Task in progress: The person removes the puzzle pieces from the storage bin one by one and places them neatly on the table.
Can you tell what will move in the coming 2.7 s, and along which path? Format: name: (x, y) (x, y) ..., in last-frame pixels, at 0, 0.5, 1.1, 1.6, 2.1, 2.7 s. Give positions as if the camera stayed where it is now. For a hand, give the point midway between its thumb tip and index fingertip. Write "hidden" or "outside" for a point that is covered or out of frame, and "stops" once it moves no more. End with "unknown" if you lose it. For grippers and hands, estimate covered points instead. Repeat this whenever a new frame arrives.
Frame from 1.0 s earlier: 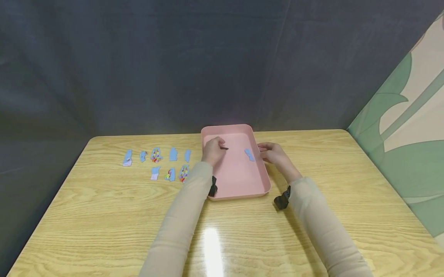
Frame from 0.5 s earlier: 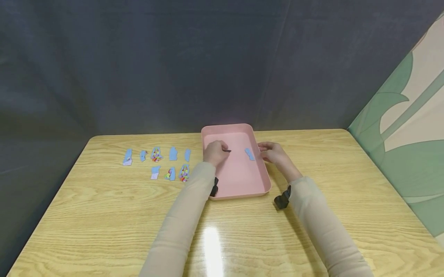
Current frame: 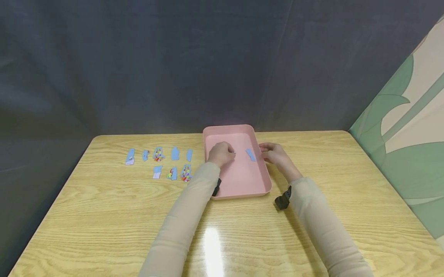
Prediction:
triangular light blue puzzle piece: (232, 152) (232, 150) (233, 151) (236, 144) (231, 142) (217, 143)
left hand: (239, 154) (237, 149) (236, 145) (240, 139) (234, 135) (218, 138)

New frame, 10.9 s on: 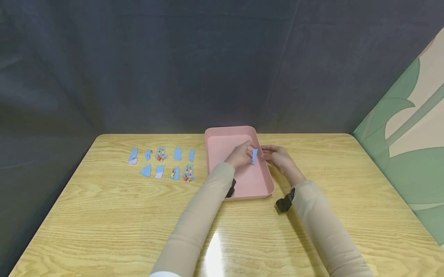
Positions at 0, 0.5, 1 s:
narrow light blue puzzle piece: (255, 156) (256, 149) (252, 145)
left hand: (260, 155) (260, 146) (256, 142)

